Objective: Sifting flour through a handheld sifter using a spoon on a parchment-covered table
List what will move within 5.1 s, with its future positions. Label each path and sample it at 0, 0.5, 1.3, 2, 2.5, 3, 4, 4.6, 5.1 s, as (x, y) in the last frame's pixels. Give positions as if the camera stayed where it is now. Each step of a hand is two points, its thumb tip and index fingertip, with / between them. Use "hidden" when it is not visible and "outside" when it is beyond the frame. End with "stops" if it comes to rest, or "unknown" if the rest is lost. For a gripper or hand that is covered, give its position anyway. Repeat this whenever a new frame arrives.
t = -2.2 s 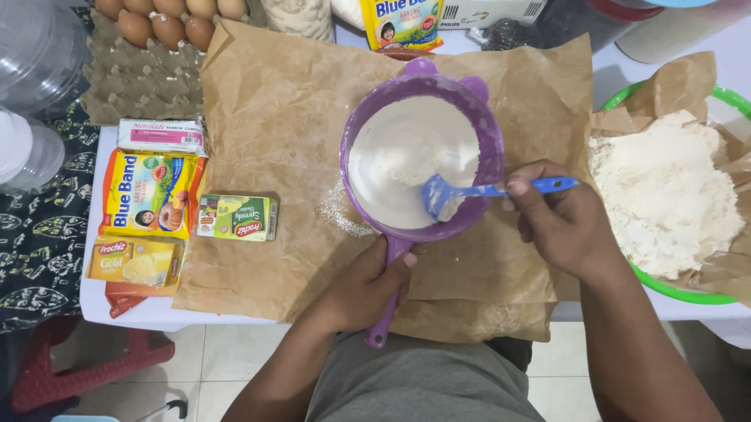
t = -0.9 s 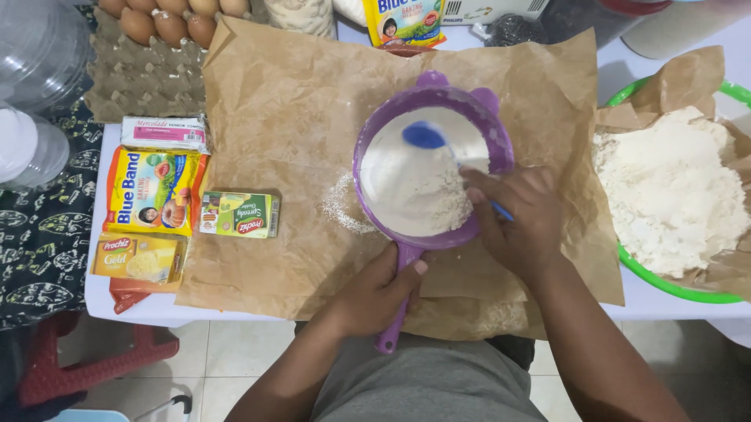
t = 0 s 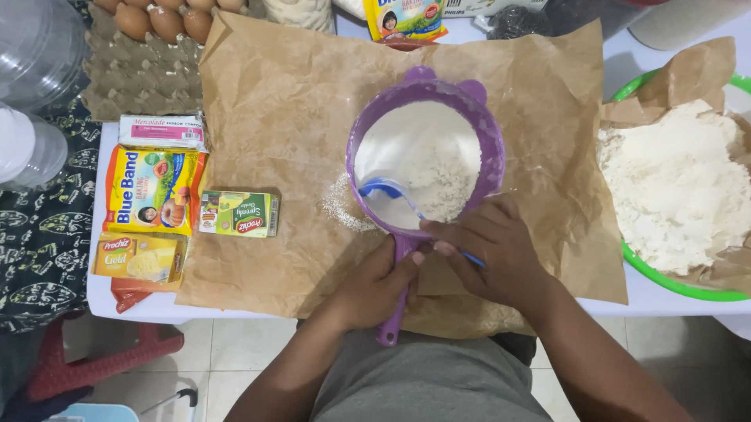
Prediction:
blue plastic spoon: (419, 216) (443, 186) (418, 226) (447, 197) (440, 210) (463, 175) (401, 203) (438, 161) (450, 160)
right hand: (438, 245)/(424, 228) (449, 221)/(446, 205) (433, 263)/(420, 244) (458, 229)/(459, 214) (451, 250)/(442, 231) (476, 205)/(472, 190) (418, 233)/(408, 214) (452, 183)/(447, 164) (457, 189)/(449, 175)

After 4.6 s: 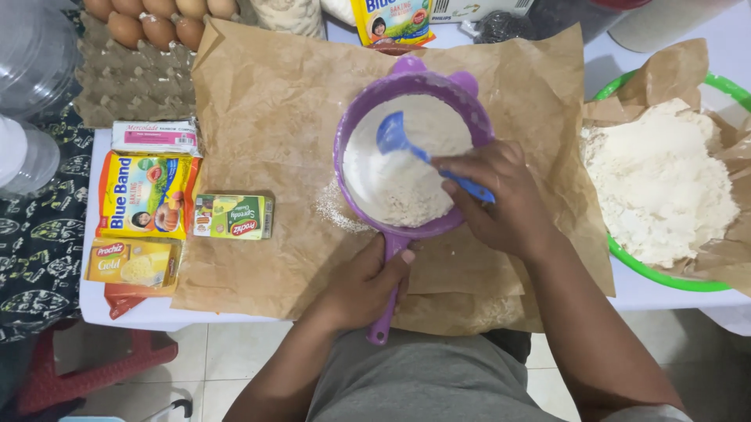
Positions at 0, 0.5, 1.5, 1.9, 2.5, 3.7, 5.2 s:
purple handheld sifter: (412, 157) (406, 161) (416, 161) (425, 165) (425, 166) (409, 155) (419, 160)
blue plastic spoon: (429, 161) (441, 160) (427, 189) (411, 151) (417, 136) (470, 129) (433, 162)
left hand: (403, 248)/(404, 267) (407, 248)/(403, 272) (415, 251)/(415, 268) (420, 259)/(417, 271) (425, 262)/(420, 270) (411, 247)/(412, 267) (418, 252)/(416, 266)
right hand: (444, 182)/(438, 163) (448, 188)/(441, 174) (412, 180)/(426, 186) (411, 107)/(414, 128) (445, 93)/(440, 114) (477, 136)/(468, 128) (439, 184)/(439, 182)

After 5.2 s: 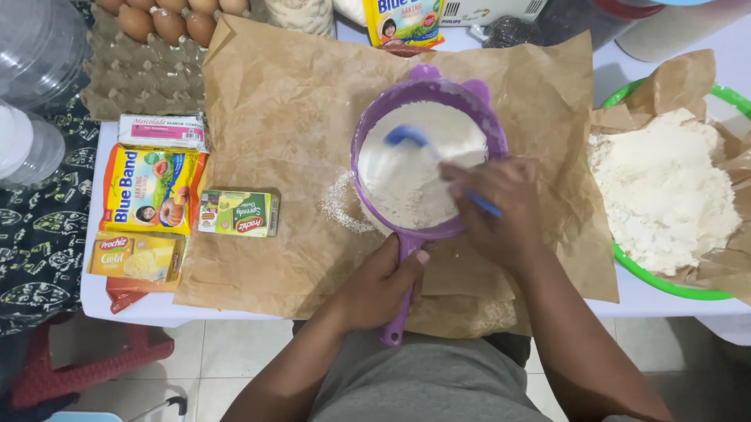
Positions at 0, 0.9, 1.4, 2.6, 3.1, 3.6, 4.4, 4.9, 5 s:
purple handheld sifter: (427, 162) (424, 158) (434, 158) (429, 159) (408, 139) (387, 120) (403, 141) (401, 156) (408, 162)
blue plastic spoon: (441, 164) (453, 191) (474, 175) (463, 161) (481, 140) (388, 163) (382, 162) (408, 164) (390, 150)
left hand: (423, 254)/(421, 268) (420, 248)/(419, 265) (427, 249)/(427, 263) (423, 253)/(420, 272) (400, 232)/(404, 245) (383, 212)/(386, 224) (390, 235)/(388, 248) (390, 246)/(390, 258) (397, 254)/(397, 268)
right hand: (447, 187)/(447, 185) (467, 202)/(453, 198) (504, 174)/(484, 181) (465, 184)/(459, 175) (483, 156)/(478, 146) (402, 172)/(385, 160) (371, 164)/(380, 167) (399, 139)/(405, 162) (386, 115)/(387, 141)

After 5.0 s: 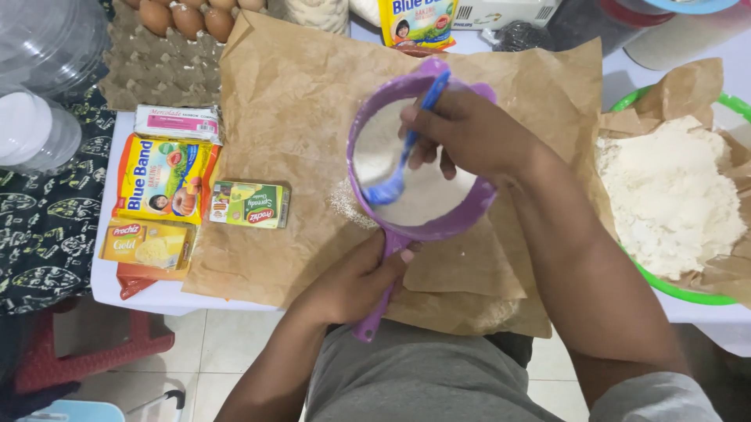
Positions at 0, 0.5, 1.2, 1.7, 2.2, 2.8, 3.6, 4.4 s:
purple handheld sifter: (422, 159) (432, 166) (447, 173) (429, 160) (449, 171) (455, 178) (446, 170) (457, 172)
blue plastic spoon: (406, 147) (438, 146) (463, 141) (478, 208) (461, 172) (453, 191) (491, 168) (486, 160)
left hand: (409, 250)/(407, 264) (411, 251)/(413, 268) (421, 262)/(420, 267) (414, 246)/(411, 263) (433, 254)/(427, 274) (435, 267)/(441, 258) (428, 258)/(418, 274) (436, 258)/(434, 276)
right hand: (403, 112)/(402, 138) (457, 119)/(444, 131) (464, 146)/(460, 147) (479, 213)/(473, 204) (465, 198)/(449, 182) (466, 219)/(449, 189) (500, 217)/(493, 177) (484, 214)/(489, 202)

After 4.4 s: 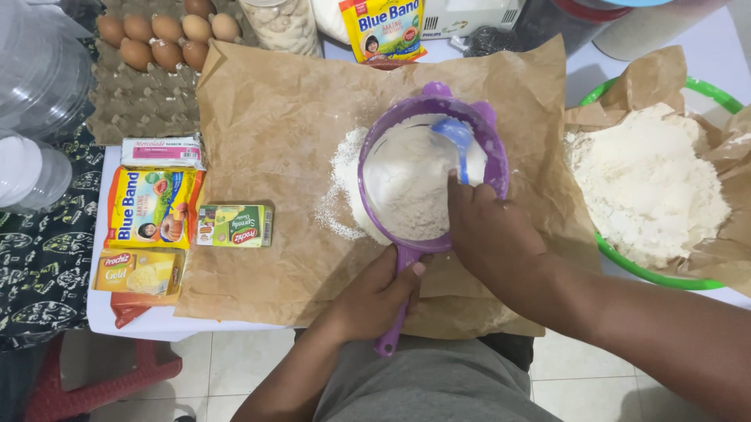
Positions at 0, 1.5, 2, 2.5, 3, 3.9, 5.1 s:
purple handheld sifter: (432, 176) (423, 177) (415, 169) (413, 172) (413, 173) (414, 171) (411, 166)
blue plastic spoon: (462, 162) (421, 189) (443, 171) (428, 184) (425, 201) (451, 183) (454, 180)
left hand: (418, 262)/(418, 280) (418, 261)/(420, 279) (414, 254)/(415, 275) (410, 256)/(410, 277) (407, 257)/(409, 278) (410, 257)/(412, 276) (403, 259)/(409, 274)
right hand: (465, 215)/(469, 202) (455, 191)/(436, 178) (463, 181)/(460, 161) (450, 209)/(438, 192) (448, 238)/(444, 226) (472, 207)/(462, 191) (507, 171)/(452, 170)

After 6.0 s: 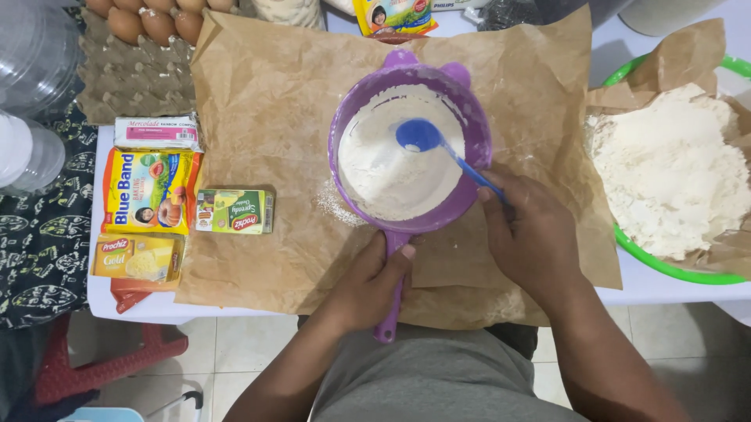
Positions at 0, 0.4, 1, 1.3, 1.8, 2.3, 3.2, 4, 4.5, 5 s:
purple handheld sifter: (410, 151) (406, 150) (406, 152) (414, 152) (398, 150) (422, 160) (412, 151) (401, 149) (405, 149) (409, 158)
blue plastic spoon: (455, 158) (443, 153) (420, 173) (481, 141) (427, 216) (421, 159) (440, 191) (445, 173) (470, 185) (428, 205)
left hand: (405, 246)/(407, 264) (405, 241)/(407, 262) (410, 238)/(411, 262) (406, 243)/(407, 260) (402, 237)/(402, 265) (412, 253)/(409, 271) (406, 244)/(406, 263) (403, 239)/(403, 258) (409, 244)/(409, 259) (423, 240)/(424, 251)
right hand: (479, 188)/(474, 171) (473, 193)/(465, 171) (454, 201)/(445, 192) (495, 165)/(499, 151) (450, 241)/(439, 226) (443, 200)/(430, 177) (462, 227)/(451, 208) (461, 211)/(459, 199) (484, 218)/(477, 207) (483, 195)/(452, 205)

